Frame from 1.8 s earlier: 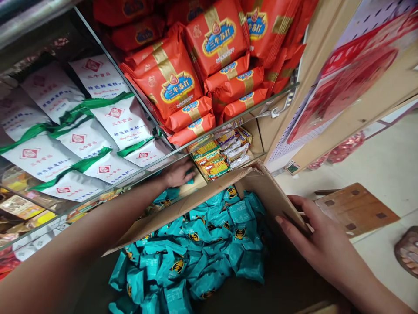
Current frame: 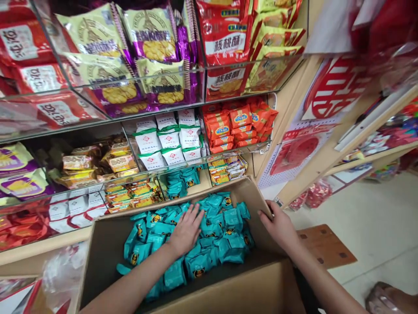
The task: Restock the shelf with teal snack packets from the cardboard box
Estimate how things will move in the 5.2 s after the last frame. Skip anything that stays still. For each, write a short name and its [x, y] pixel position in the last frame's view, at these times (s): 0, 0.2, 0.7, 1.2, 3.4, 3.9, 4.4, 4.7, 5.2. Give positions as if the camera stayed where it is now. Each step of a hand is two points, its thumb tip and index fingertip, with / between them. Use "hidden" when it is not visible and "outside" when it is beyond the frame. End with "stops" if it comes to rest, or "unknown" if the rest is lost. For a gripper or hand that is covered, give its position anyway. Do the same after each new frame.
teal snack packet: hidden [199, 218] [194, 230] [214, 261] hidden hidden hidden hidden hidden
left hand: [197, 232]/[205, 215] [195, 230]/[199, 218] [195, 227]/[191, 227] [217, 271]/[215, 244] unknown
right hand: [261, 211]/[261, 204] [263, 213]/[262, 207] [263, 213]/[264, 209] [221, 252]/[220, 247] [263, 213]/[266, 205] stops

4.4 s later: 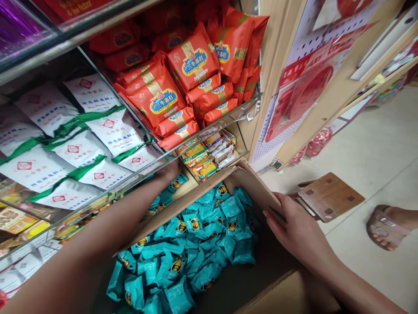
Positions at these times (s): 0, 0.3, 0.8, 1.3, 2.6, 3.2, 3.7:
teal snack packet: hidden hidden hidden hidden [252, 287] outside outside
right hand: [267, 211]/[269, 196] [268, 212]/[270, 196] [268, 212]/[270, 195] [268, 210]/[269, 196] [294, 255]/[277, 223] outside outside/[225, 287]

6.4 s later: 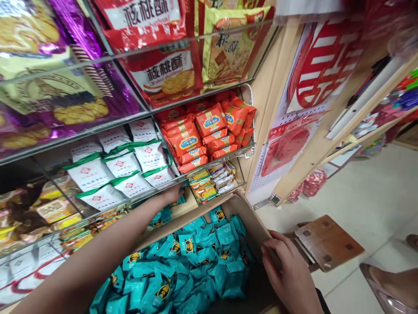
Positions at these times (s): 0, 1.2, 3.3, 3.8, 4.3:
teal snack packet: hidden outside hidden [180, 196] [178, 189]
right hand: [265, 252]/[264, 247] outside/[207, 294] [264, 241]/[265, 231] stops

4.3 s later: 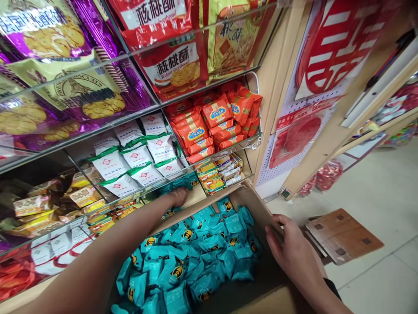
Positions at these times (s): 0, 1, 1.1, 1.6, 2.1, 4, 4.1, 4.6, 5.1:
teal snack packet: hidden hidden hidden [222, 247] [183, 312] [193, 183] stops
left hand: [187, 201]/[188, 197] [134, 248]/[139, 240] [131, 250]/[135, 244] [128, 271]/[134, 250] outside/[179, 293] [197, 184]/[193, 181] [195, 183]/[192, 179] [195, 187]/[194, 177] [196, 192]/[193, 181]
right hand: [270, 229]/[273, 218] [244, 248]/[235, 241] [238, 257]/[224, 245] [228, 247]/[223, 239] outside/[193, 294] [272, 250]/[268, 239] stops

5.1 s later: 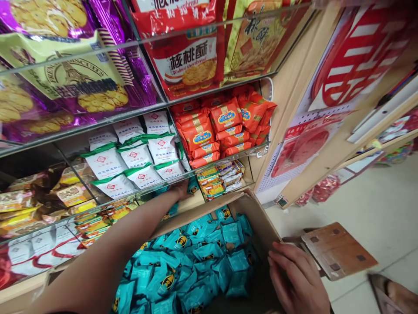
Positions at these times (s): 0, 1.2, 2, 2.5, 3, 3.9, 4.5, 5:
teal snack packet: hidden [201, 231] outside outside [179, 223] hidden hidden hidden
left hand: [194, 195]/[192, 184] [202, 242]/[202, 237] outside outside [87, 251]/[97, 253] [89, 252]/[99, 252] [90, 250]/[100, 248] [91, 249]/[99, 248]
right hand: [273, 266]/[269, 255] [274, 272]/[271, 267] outside outside [188, 230]/[185, 213] unknown

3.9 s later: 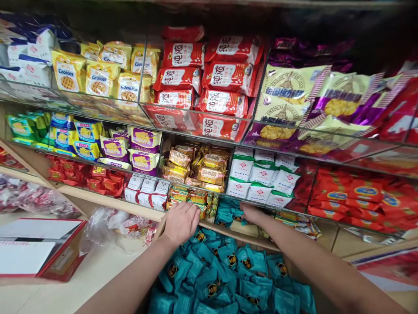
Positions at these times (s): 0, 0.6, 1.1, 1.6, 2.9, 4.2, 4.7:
left hand: [199, 210]/[197, 213] [199, 209]/[198, 211] [200, 209]/[199, 211] [200, 209]/[198, 211] [201, 211]/[199, 213] [240, 225]/[245, 223] [234, 223]/[239, 214]

